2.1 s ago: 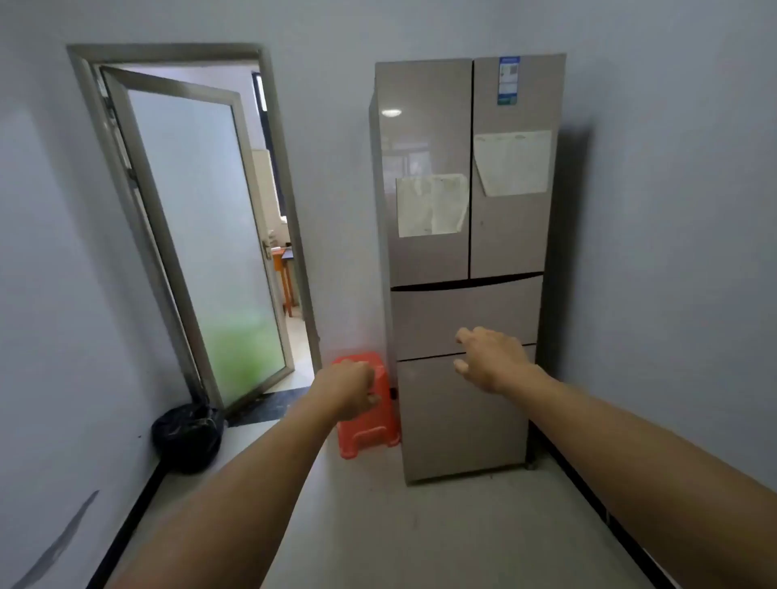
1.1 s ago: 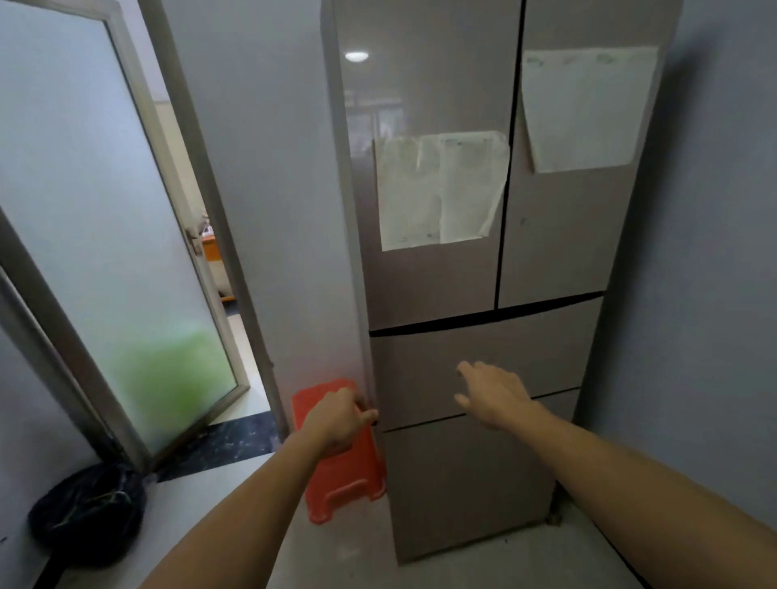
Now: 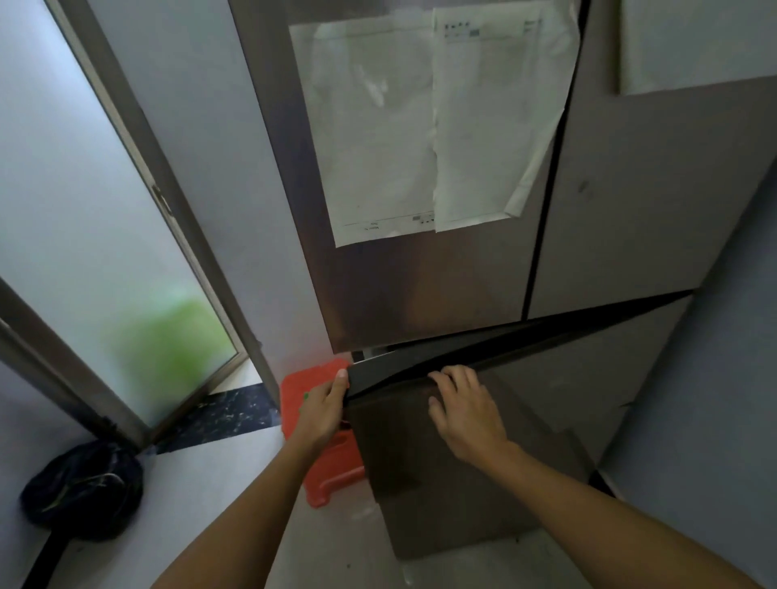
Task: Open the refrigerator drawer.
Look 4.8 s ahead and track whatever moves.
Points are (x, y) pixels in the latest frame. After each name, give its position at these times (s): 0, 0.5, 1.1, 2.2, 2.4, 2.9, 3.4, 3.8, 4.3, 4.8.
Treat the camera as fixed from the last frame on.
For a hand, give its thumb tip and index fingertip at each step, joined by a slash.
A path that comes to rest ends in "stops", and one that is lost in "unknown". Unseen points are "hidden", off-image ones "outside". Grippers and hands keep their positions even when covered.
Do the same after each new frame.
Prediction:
refrigerator compartment door: (510, 395) (563, 494) outside outside outside (744, 376) stops
clear plastic refrigerator drawer: hidden (475, 356) (475, 356) (475, 356) (475, 356) (475, 356) (482, 356) (485, 355) (501, 388) (522, 418)
left hand: (343, 368)/(358, 390) (422, 496)/(417, 535) (774, 549)/(748, 559) outside outside (491, 408)/(494, 413) (408, 360)/(423, 360) (410, 352)/(423, 347) (412, 398)/(433, 401) (441, 461)/(465, 451)
right hand: (431, 397)/(433, 378) (566, 490)/(580, 461) outside outside outside (615, 375)/(616, 388) (568, 320)/(551, 326) (562, 317)/(551, 319) (616, 361)/(583, 367) (636, 423)/(617, 419)

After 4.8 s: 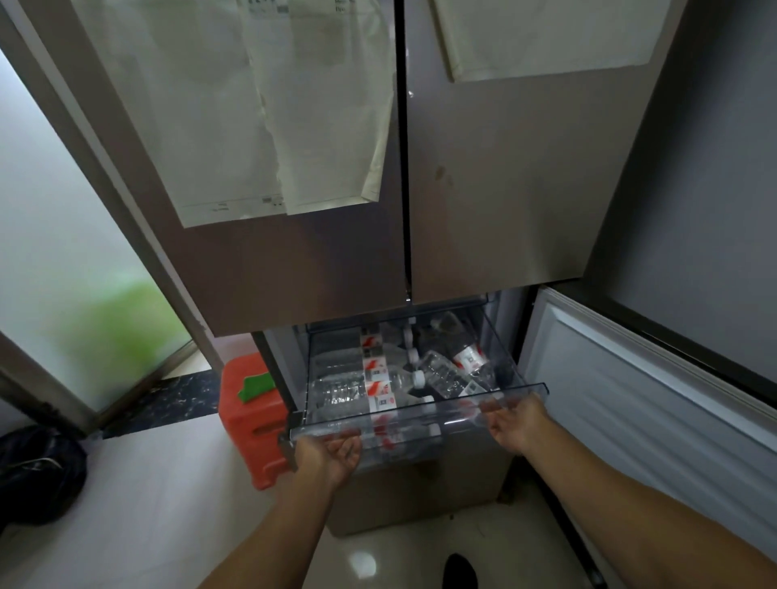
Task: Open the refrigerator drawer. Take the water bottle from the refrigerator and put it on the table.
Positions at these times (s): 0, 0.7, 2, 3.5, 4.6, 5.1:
clear plastic refrigerator drawer: (410, 401) (411, 393) (397, 442) stops
clear water bottle with red label: (374, 408) (375, 407) (481, 351) outside hidden hidden
left hand: (321, 441)/(347, 432) (308, 438)/(343, 436) (412, 390)/(420, 371) unknown
right hand: (517, 405)/(500, 402) (416, 387)/(424, 391) (493, 325)/(506, 330) outside unknown

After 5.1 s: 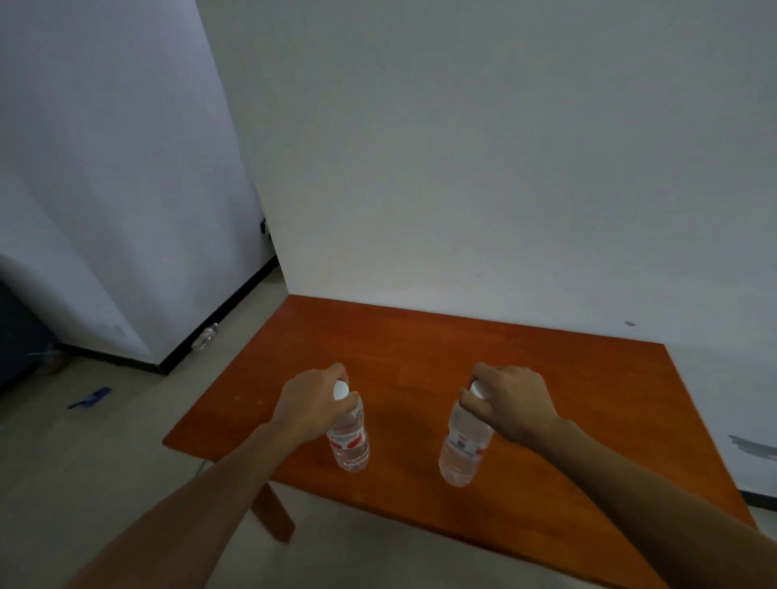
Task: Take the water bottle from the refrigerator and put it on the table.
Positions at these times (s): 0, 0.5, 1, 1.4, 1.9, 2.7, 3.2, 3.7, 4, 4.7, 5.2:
clear water bottle with red label: (466, 437) (384, 339) (343, 300) (342, 291) stops
clear water bottle with red label: (347, 429) (305, 346) (303, 297) (316, 289) stops
left hand: (359, 390)/(347, 386) (307, 312)/(299, 311) (301, 272)/(301, 270) (316, 265)/(317, 261) (322, 246)/(326, 241) outside unknown
right hand: (456, 382)/(475, 386) (372, 304)/(385, 306) (330, 265)/(341, 265) (330, 262)/(339, 260) (349, 272)/(360, 264) outside unknown

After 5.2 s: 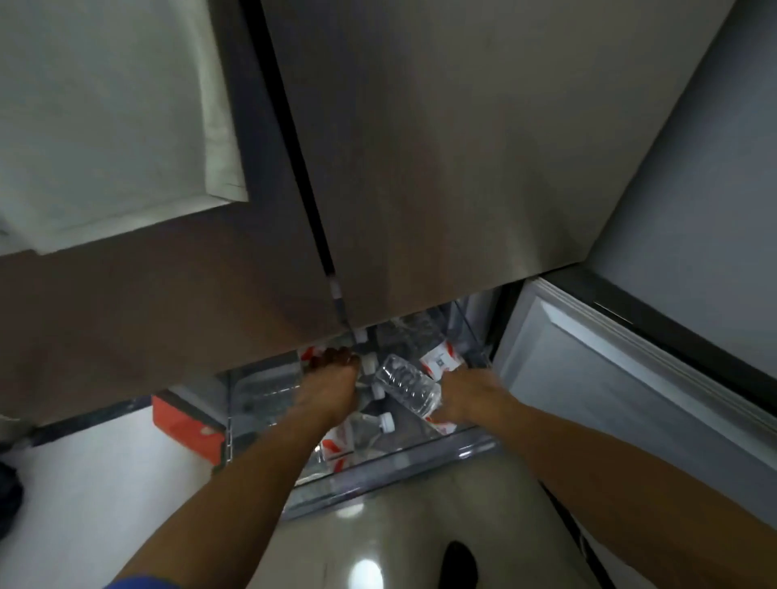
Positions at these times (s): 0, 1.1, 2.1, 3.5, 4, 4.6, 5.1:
clear water bottle with red label: (419, 393) (406, 385) outside hidden hidden hidden hidden
clear water bottle with red label: (297, 392) (260, 454) outside hidden hidden hidden hidden
left hand: (358, 389)/(356, 365) (291, 420)/(272, 406) outside unknown
right hand: (426, 416)/(444, 389) (404, 397)/(432, 370) (204, 551)/(252, 499) unknown

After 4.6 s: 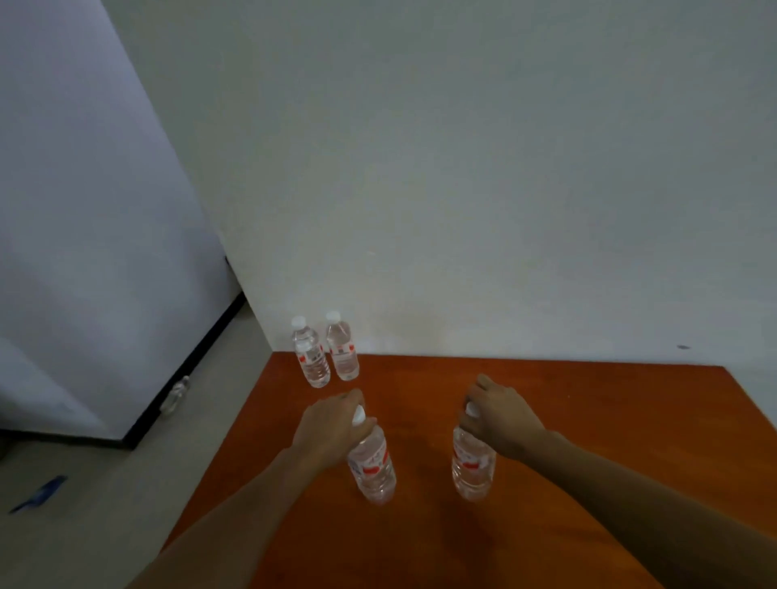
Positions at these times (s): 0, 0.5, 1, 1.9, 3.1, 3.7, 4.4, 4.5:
clear water bottle with red label: (474, 454) (418, 369) (389, 350) (394, 357) stops
clear water bottle with red label: (370, 459) (363, 355) (364, 346) (365, 354) stops
left hand: (378, 416)/(363, 413) (364, 331)/(366, 323) (361, 325)/(363, 312) (466, 435)/(471, 425) unknown
right hand: (456, 409)/(462, 403) (410, 340)/(412, 332) (379, 324)/(382, 315) (532, 503)/(552, 473) unknown

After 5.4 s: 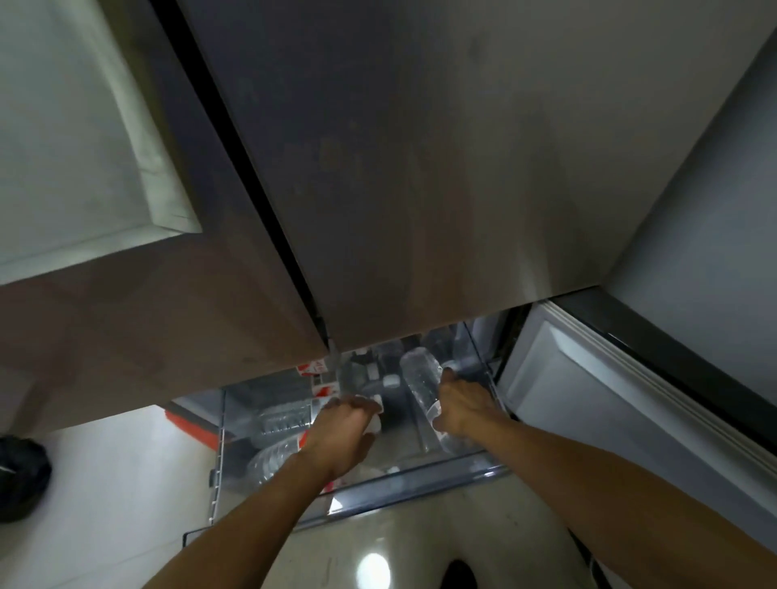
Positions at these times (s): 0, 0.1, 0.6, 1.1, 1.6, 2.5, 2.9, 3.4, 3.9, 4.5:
clear water bottle with red label: (432, 391) (431, 392) (443, 395) (441, 438) (413, 446) hidden hidden hidden hidden hidden
clear water bottle with red label: (297, 449) (291, 446) (277, 452) (263, 456) (252, 454) hidden hidden hidden hidden hidden
left hand: (375, 428)/(380, 401) (364, 424)/(369, 394) (310, 440)/(313, 413) (261, 442)/(260, 431) (221, 430)/(206, 431) unknown
right hand: (438, 418)/(450, 374) (430, 411)/(448, 380) (427, 392)/(439, 371) (428, 431)/(448, 416) (379, 391)/(397, 377) unknown

